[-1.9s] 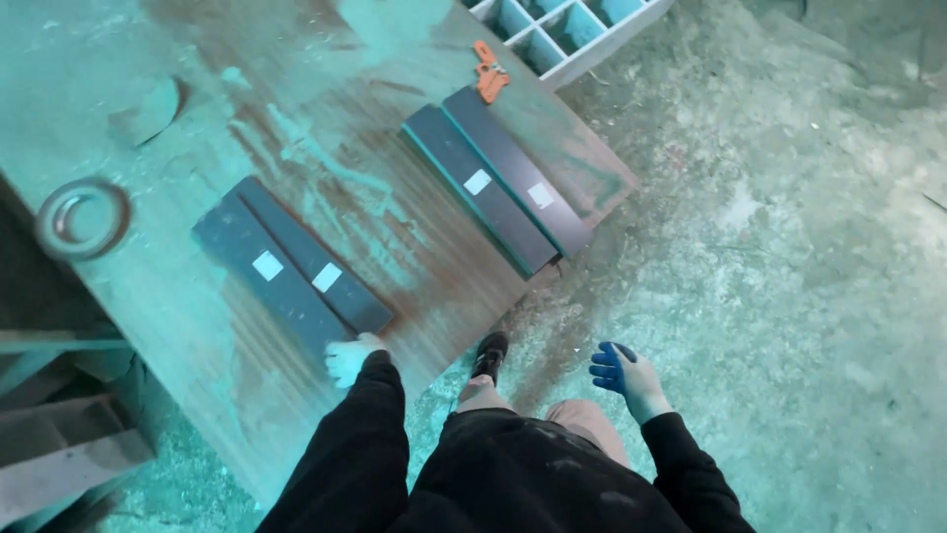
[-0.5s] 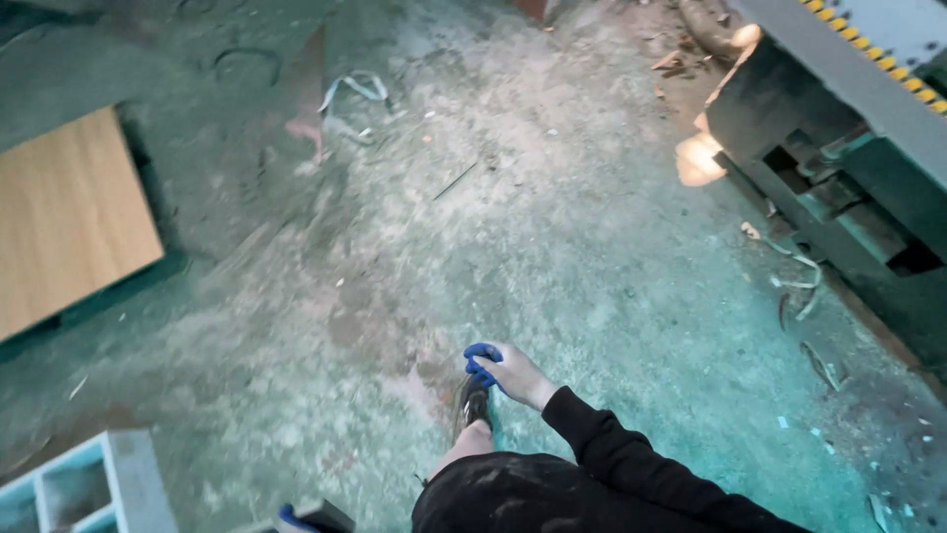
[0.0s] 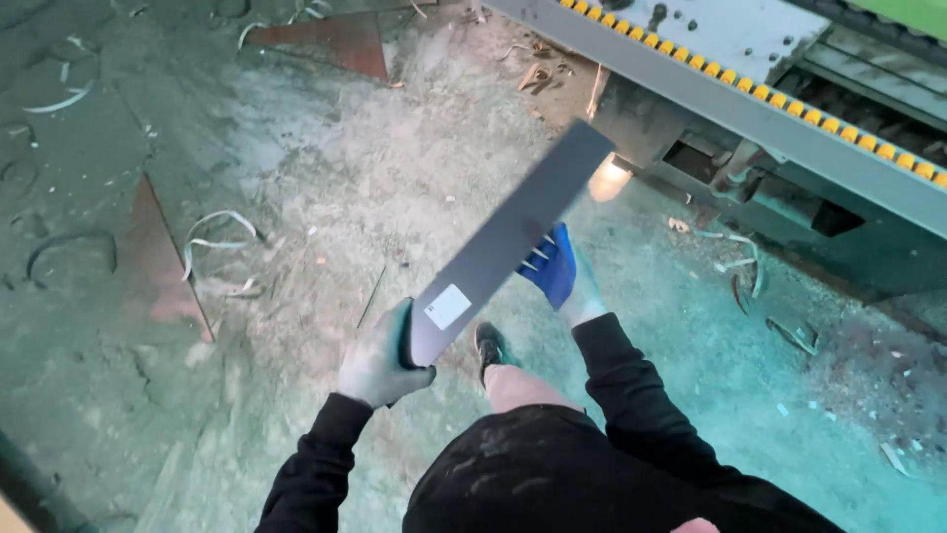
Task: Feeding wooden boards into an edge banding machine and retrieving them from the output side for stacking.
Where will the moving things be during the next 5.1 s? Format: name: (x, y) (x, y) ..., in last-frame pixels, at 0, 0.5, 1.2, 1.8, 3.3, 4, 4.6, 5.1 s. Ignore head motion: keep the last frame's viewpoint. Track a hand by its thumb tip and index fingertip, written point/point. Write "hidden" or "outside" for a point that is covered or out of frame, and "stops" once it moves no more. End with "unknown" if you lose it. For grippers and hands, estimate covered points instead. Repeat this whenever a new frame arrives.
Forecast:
long dark grey board with white label: (507, 241) (472, 15) outside outside outside hidden hidden hidden
left hand: (434, 373)/(412, 302) (363, 70)/(321, 51) outside outside outside (660, 72)/(699, 54) (888, 185)/(946, 191) outside
right hand: (558, 225)/(549, 227) outside/(524, 9) outside outside (558, 18)/(574, 34) (698, 100)/(706, 115) (929, 272)/(928, 285) outside

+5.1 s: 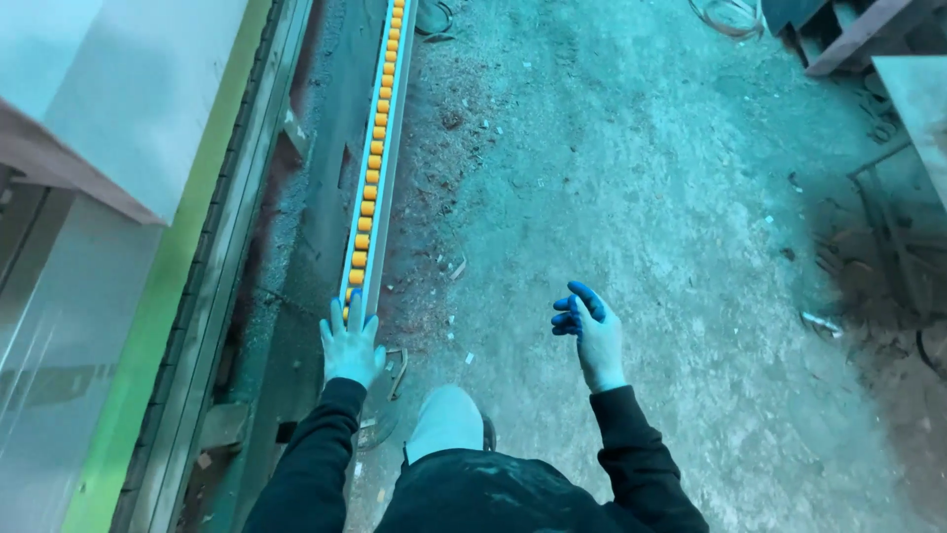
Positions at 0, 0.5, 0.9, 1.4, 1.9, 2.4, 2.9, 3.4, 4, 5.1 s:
left hand: (381, 349)/(374, 317) (410, 148)/(402, 132) (421, 44)/(418, 33) outside outside outside outside outside outside outside
right hand: (573, 295)/(569, 283) (556, 89)/(554, 87) (561, 6)/(558, 8) outside outside outside outside outside outside outside

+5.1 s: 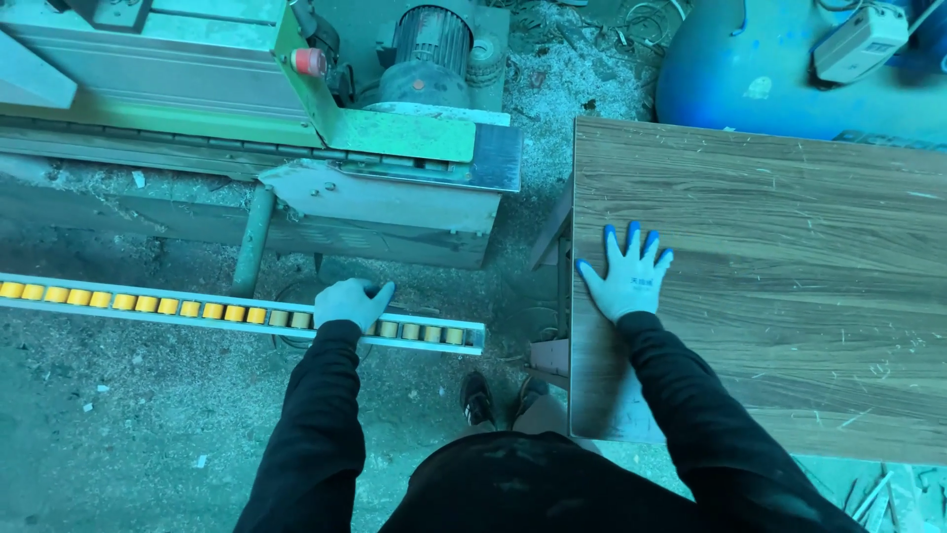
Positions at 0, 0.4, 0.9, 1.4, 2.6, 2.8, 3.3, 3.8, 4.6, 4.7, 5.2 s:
long dark grey board with white label: hidden hidden hidden hidden hidden hidden hidden (413, 127) (494, 139) (498, 137) (656, 245)
left hand: (393, 288)/(378, 298) (383, 281)/(372, 288) (375, 280)/(361, 268) (377, 281)/(359, 263) (362, 280)/(346, 263) (363, 282)/(347, 277) (362, 281)/(348, 300) (354, 278)/(345, 300) (355, 277)/(347, 301) (354, 277)/(345, 301) (390, 291)/(375, 280)
right hand: (581, 266)/(608, 228) (582, 257)/(611, 225) (586, 256)/(612, 226) (586, 256)/(611, 227) (589, 258)/(613, 231) (589, 258)/(612, 231) (588, 257)/(612, 230) (590, 257)/(614, 230) (541, 185)/(560, 118) (555, 184)/(561, 118) (655, 322)/(708, 289)

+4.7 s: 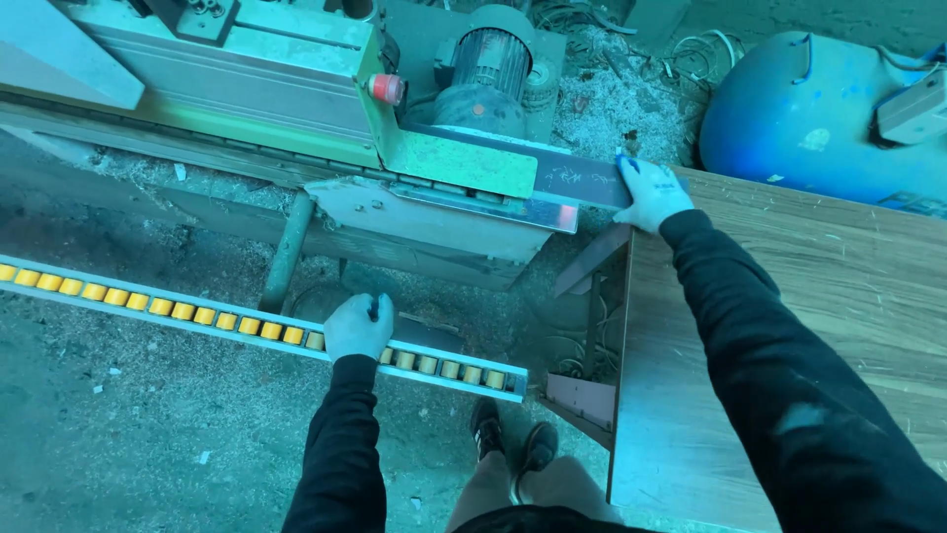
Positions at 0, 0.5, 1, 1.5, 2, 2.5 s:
long dark grey board with white label: (550, 172) (714, 309) (536, 461) outside outside outside
left hand: (387, 298)/(376, 321) (424, 318)/(410, 305) (583, 532)/(576, 473) outside outside outside
right hand: (602, 225)/(616, 158) (699, 385)/(755, 355) outside/(679, 504) outside outside outside

